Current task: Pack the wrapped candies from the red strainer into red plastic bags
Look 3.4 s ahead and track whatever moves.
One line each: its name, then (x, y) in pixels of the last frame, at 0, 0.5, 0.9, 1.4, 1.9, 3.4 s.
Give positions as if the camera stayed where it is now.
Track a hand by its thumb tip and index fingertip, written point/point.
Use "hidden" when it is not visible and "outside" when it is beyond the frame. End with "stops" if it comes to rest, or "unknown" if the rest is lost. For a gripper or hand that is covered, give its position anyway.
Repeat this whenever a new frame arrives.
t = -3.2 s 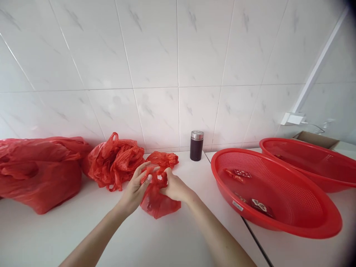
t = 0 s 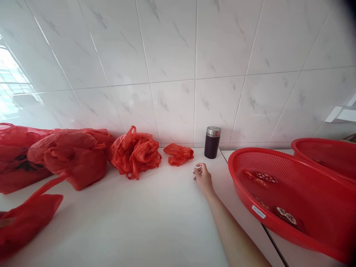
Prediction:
red plastic bag: (179, 154) (172, 156) (173, 176) (191, 173) (152, 184) (189, 207)
red plastic bag: hidden hidden hidden (220, 175) (199, 161) (176, 160)
right hand: (196, 169)/(196, 168) (184, 155)/(183, 148) (197, 157)/(196, 152) (227, 158)/(227, 149) (201, 177)/(202, 170) (203, 182)/(198, 169)

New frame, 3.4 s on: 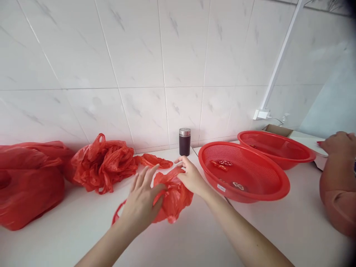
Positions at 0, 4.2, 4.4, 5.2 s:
red plastic bag: (170, 197) (193, 238) (189, 238) (187, 239)
dark candy packet with white label: (239, 186) (239, 186) (227, 194) hidden
left hand: (157, 191)/(161, 188) (162, 215)/(163, 193) (156, 219)/(153, 194) (136, 225)/(135, 203)
right hand: (179, 175)/(174, 165) (214, 183)/(207, 174) (219, 192)/(216, 186) (206, 174)/(204, 173)

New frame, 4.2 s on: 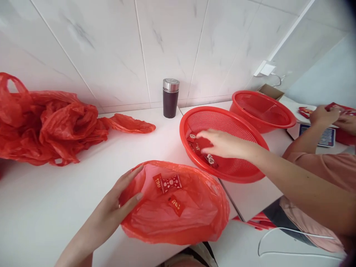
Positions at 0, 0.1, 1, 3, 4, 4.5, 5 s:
red plastic bag: (175, 204) (172, 204) (169, 205) outside (99, 212) (129, 194) (124, 181)
left hand: (141, 193)/(141, 166) (133, 197)/(129, 168) (108, 207)/(104, 180) unknown
right hand: (201, 153)/(195, 142) (204, 160)/(201, 153) (193, 143)/(191, 140) (220, 121)/(204, 125) unknown

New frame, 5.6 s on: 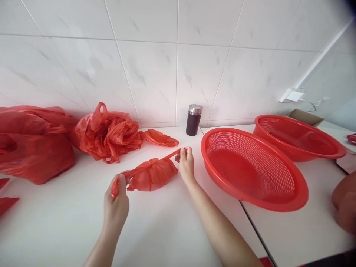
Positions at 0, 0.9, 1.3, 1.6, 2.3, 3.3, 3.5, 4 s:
red plastic bag: (152, 175) (161, 166) (159, 167) (161, 165) (160, 166) (161, 170) (159, 172) (162, 170)
left hand: (123, 174)/(131, 179) (145, 164)/(152, 156) (145, 166)/(153, 157) (155, 159)/(156, 153) (153, 159)/(152, 151) (151, 155)/(148, 151) (149, 155)/(155, 156) (127, 156)/(125, 153)
right hand: (182, 150)/(180, 153) (178, 152)/(176, 155) (168, 155)/(170, 146) (157, 168)/(158, 157) (172, 152)/(176, 147) unknown

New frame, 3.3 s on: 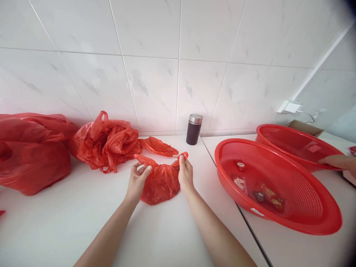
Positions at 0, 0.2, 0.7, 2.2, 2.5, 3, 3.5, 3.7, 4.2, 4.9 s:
red plastic bag: (159, 147) (159, 147) (159, 147) (158, 148) (159, 156) (156, 165) (154, 184) (157, 179) (156, 174) (162, 178)
left hand: (150, 166)/(147, 161) (148, 165)/(154, 166) (125, 165)/(124, 162) (86, 179)/(84, 176) (150, 171)/(150, 157) (141, 173)/(141, 176) (143, 171)/(135, 184) (149, 171)/(145, 182) (146, 171)/(148, 172) (133, 177)/(132, 170)

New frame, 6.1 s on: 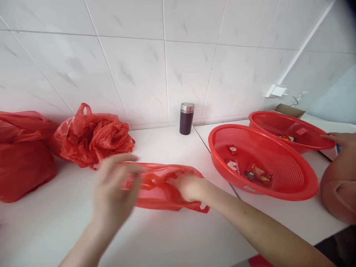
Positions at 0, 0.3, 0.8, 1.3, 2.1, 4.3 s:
red plastic bag: (161, 187) (167, 188) (175, 192) (184, 198) (179, 198) (175, 193)
pink candy packet: (233, 166) (233, 166) (233, 166) (231, 158) (191, 182) (191, 182)
small red candy with round label: (233, 150) (233, 150) (233, 150) (233, 150) (233, 150) (234, 143)
left hand: (135, 172)/(138, 170) (133, 179)/(142, 178) unknown
right hand: (176, 194)/(168, 186) (195, 200)/(172, 190) (241, 163)/(234, 151) (231, 151)/(236, 146) (255, 182)/(246, 167) (230, 147)/(231, 145)

